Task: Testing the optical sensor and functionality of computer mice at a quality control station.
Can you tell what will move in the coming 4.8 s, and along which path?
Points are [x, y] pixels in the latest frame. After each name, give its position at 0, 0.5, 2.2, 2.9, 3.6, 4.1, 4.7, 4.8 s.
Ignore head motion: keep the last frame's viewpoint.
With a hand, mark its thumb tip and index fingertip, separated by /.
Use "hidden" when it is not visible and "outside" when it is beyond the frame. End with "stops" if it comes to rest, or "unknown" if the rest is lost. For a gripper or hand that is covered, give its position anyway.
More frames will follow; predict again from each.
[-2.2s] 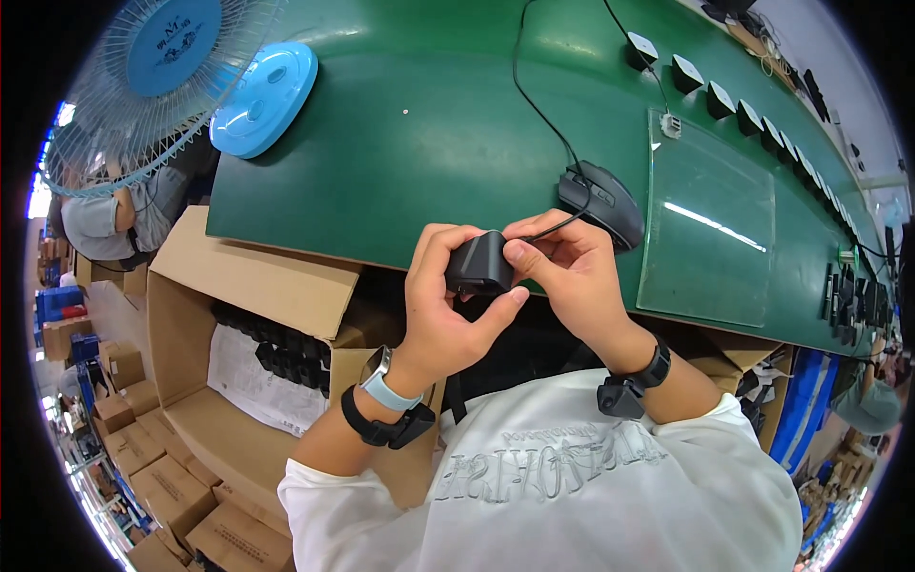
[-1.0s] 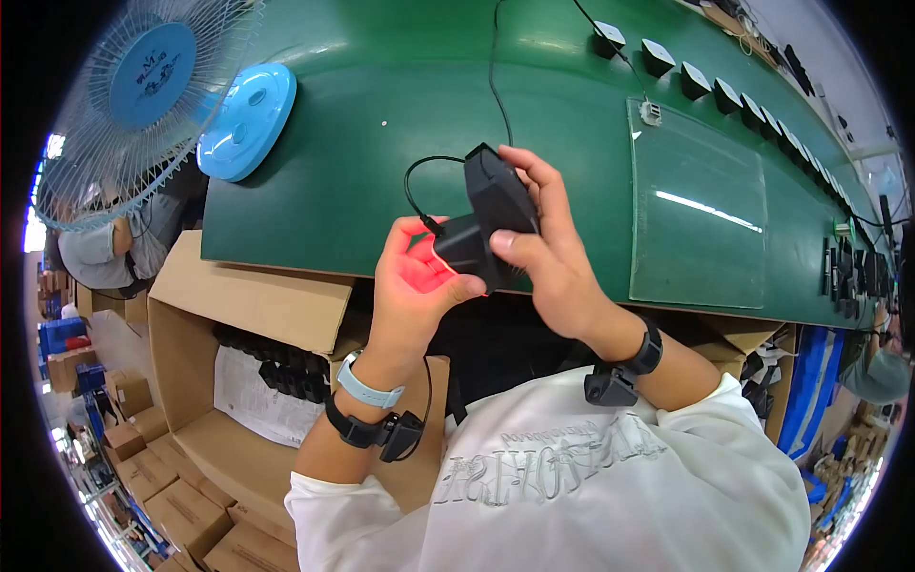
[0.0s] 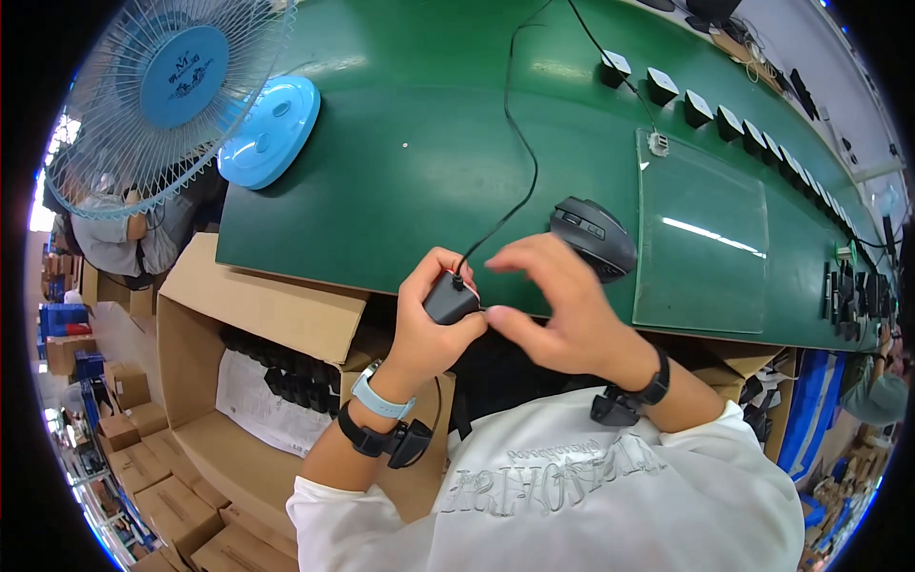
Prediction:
black wireless mouse: [593, 237] [593, 237] [593, 237] [593, 237] [593, 237] [584, 233] [527, 245] [523, 257]
black charging cable: [532, 157] [519, 134] [499, 166] [526, 160] [537, 161] [533, 162] [524, 158] [522, 164]
black mouse charging dock: [450, 299] [441, 289] [485, 284] [483, 296] [484, 311] [454, 266] [473, 273] [470, 283]
left hand: [485, 311]/[464, 281] [457, 282]/[424, 252] [517, 293]/[497, 237] [505, 306]/[491, 268] [503, 311]/[493, 277] [438, 256]/[468, 222] [502, 308]/[472, 237] [501, 314]/[474, 241]
right hand: [503, 310]/[506, 267] [450, 268]/[458, 258] [514, 269]/[508, 269] [509, 279]/[507, 267] [492, 296]/[493, 290] [586, 250]/[590, 194] [508, 283]/[530, 203] [498, 303]/[532, 214]

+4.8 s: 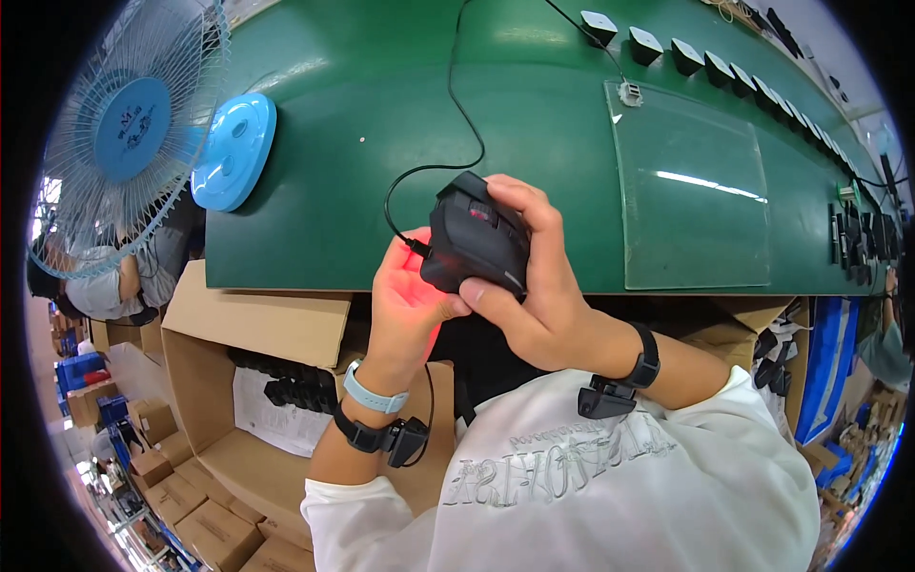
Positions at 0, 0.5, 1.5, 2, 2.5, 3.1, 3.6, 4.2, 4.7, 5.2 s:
black wireless mouse: [479, 236] [550, 188] [572, 196] [572, 196] [572, 196] [572, 196] [572, 196] [572, 196] [572, 196] [561, 185]
black charging cable: [476, 136] [467, 130] [421, 153] [503, 84] [513, 80] [464, 41] [487, 46] [517, 112] [510, 115] [505, 119]
black mouse charging dock: [440, 269] [409, 261] [400, 304] [259, 391] [270, 382] hidden hidden hidden hidden hidden
black mouse charging dock: [598, 29] [598, 29] [598, 29] [598, 29] hidden hidden [451, 138] [453, 255] [456, 258] [431, 233]
left hand: [475, 297]/[441, 224] [439, 280]/[416, 231] [400, 310]/[366, 292] [271, 387]/[257, 388] [275, 385]/[271, 397] [246, 392]/[245, 399] [411, 261]/[350, 195] [499, 265]/[464, 233] [500, 260]/[458, 235] [408, 215]/[448, 190]
right hand: [469, 286]/[490, 187] [554, 219]/[558, 163] [403, 271]/[405, 256] [622, 97]/[611, 95] [582, 117]/[576, 107] [522, 30]/[531, 24] [470, 144]/[469, 131] [481, 226]/[468, 222] [473, 231]/[466, 221] [560, 207]/[560, 152]

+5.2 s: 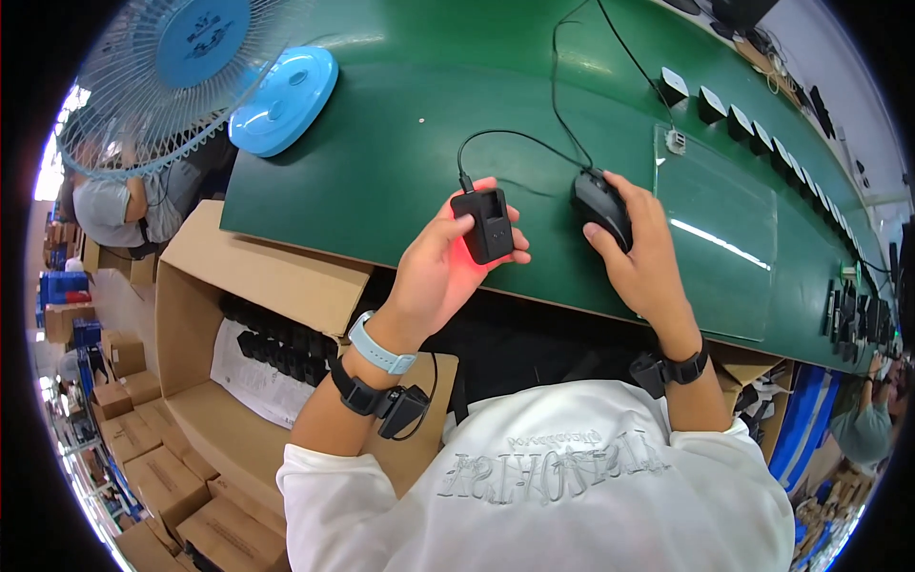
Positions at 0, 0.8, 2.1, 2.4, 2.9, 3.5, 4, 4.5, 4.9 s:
black wireless mouse: [602, 210] [540, 219] [597, 235] stops
black charging cable: [572, 137] [574, 135] [554, 132] [553, 135] [554, 146] [436, 129] [520, 124] [540, 96] [553, 68]
black mouse charging dock: [483, 225] [497, 232] [452, 248] [450, 252] [465, 254] [309, 339] [223, 346] [235, 347] hidden
black mouse charging dock: [672, 87] [672, 87] [672, 87] [672, 87] [672, 87] [672, 87] [672, 87] [672, 87] [650, 89]
left hand: [462, 202]/[501, 189] [508, 261]/[491, 192] [478, 284]/[467, 229] [474, 287]/[466, 232] [491, 274]/[482, 233] [347, 317]/[307, 298] [229, 342]/[218, 343] [234, 351]/[236, 346] [173, 327]/[164, 332]
right hand: [596, 230]/[606, 180] [524, 268]/[568, 180] [519, 307]/[512, 296] [516, 307]/[513, 298] [512, 289]/[517, 262] [372, 246]/[367, 254] [601, 184]/[596, 190] [603, 143]/[606, 147] [604, 72]/[616, 73]

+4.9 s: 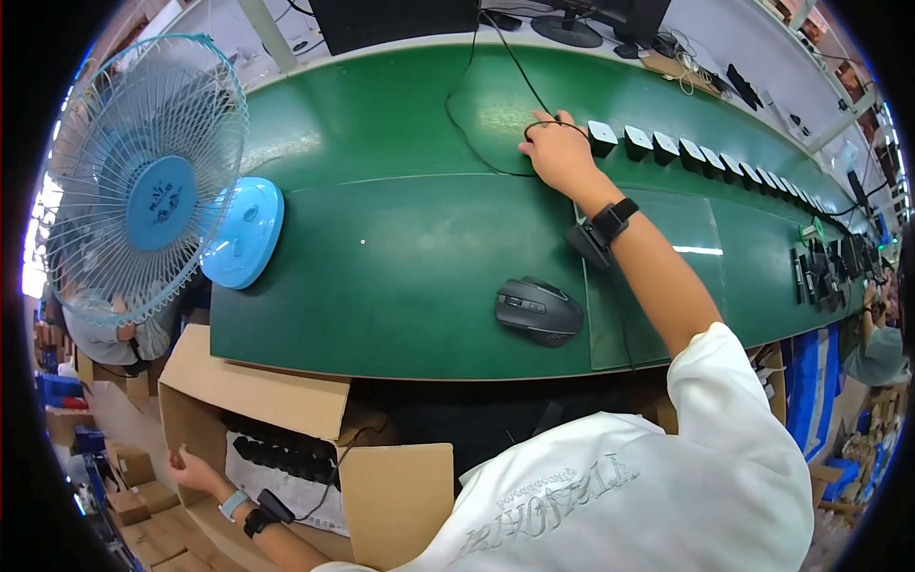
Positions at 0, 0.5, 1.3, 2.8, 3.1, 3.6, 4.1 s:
black wireless mouse: [539, 310] [539, 310] [539, 310] hidden [530, 310] [495, 293] [470, 313]
black charging cable: [475, 153] [482, 144] [491, 138] [498, 232] [494, 235] [481, 209] [483, 213]
black mouse charging dock: [550, 152] [530, 171] [525, 172] [457, 337] [426, 313] [461, 327] [440, 342]
left hand: [180, 445]/[171, 450] [454, 292]/[453, 279] [442, 317]/[436, 311] [441, 319]/[476, 309] [406, 305]/[434, 275] [475, 345]/[437, 293] [467, 360]/[434, 300]
right hand: [521, 143]/[533, 140] [512, 185]/[520, 183] [528, 189]/[529, 183] [480, 303]/[482, 291] [531, 328]/[519, 279] [506, 275]/[482, 242] [465, 346]/[491, 265]

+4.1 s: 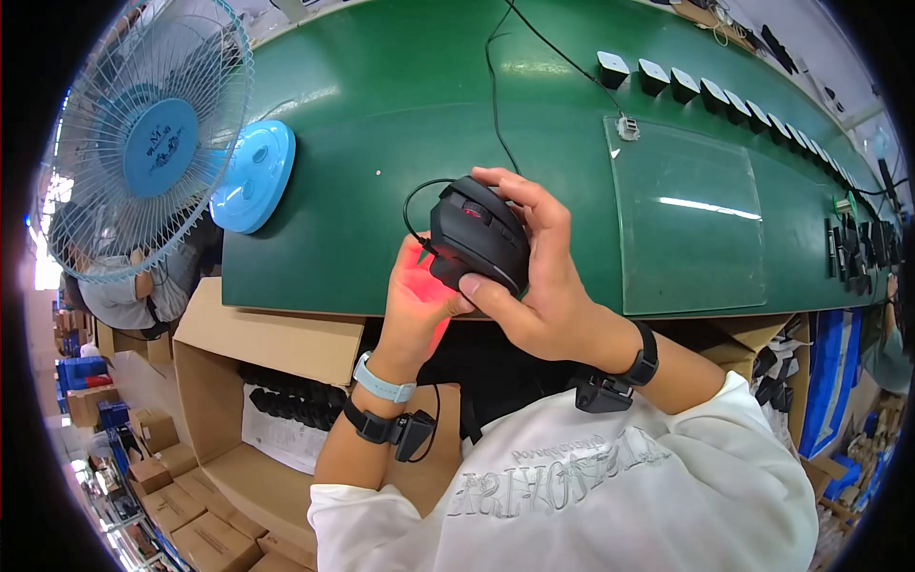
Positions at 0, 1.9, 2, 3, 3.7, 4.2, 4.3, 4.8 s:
black wireless mouse: [480, 236] [570, 213] stops
black charging cable: [499, 136] [484, 159] [483, 159] [480, 160] [487, 163] stops
black mouse charging dock: [448, 269] [418, 275] [417, 276] [418, 279] [420, 276] [426, 276] [431, 282] [458, 277]
left hand: [479, 293]/[447, 229] [439, 308]/[415, 252] [438, 309]/[415, 252] [436, 310]/[416, 252] [437, 306]/[421, 250] [448, 308]/[430, 258] [452, 311]/[435, 261] [476, 293]/[461, 260]
right hand: [477, 275]/[502, 181] [516, 309]/[504, 295] [516, 309]/[503, 295] [517, 308]/[504, 297] [517, 308]/[502, 294] [512, 310]/[499, 296] [507, 309]/[494, 294] [484, 296]/[481, 267]

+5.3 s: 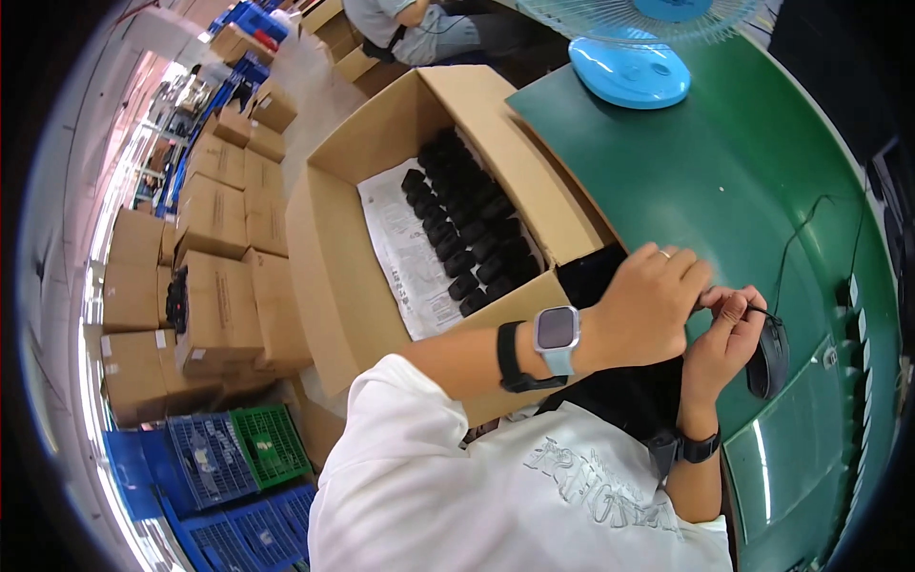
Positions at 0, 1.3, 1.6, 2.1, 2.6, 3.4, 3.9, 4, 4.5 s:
black wireless mouse: [768, 357] [768, 357] [768, 357] [768, 357] [768, 357] [768, 357] [761, 348] [759, 348] [760, 323]
black charging cable: [783, 257] [784, 241] [808, 221] [813, 231] [826, 294] [809, 306] [807, 287] [808, 289] [810, 279]
black mouse charging dock: [848, 293] [848, 293] [836, 254] [809, 276] [758, 311] [727, 302] [738, 290] [736, 290] [738, 310]
left hand: [671, 305]/[689, 278] [374, 173]/[374, 166] [382, 104]/[381, 100] [719, 256]/[737, 245] [738, 345]/[775, 289] [732, 336]/[739, 282] [730, 296]/[744, 298] [735, 269]/[752, 285] [729, 334]/[740, 286]
right hand: [733, 293]/[725, 288] [759, 310]/[760, 310] [828, 260]/[832, 260] [822, 264]/[824, 262] [769, 324]/[771, 313] [754, 314]/[750, 309] [754, 351]/[773, 334] [750, 364]/[775, 335] [783, 329]/[788, 304]

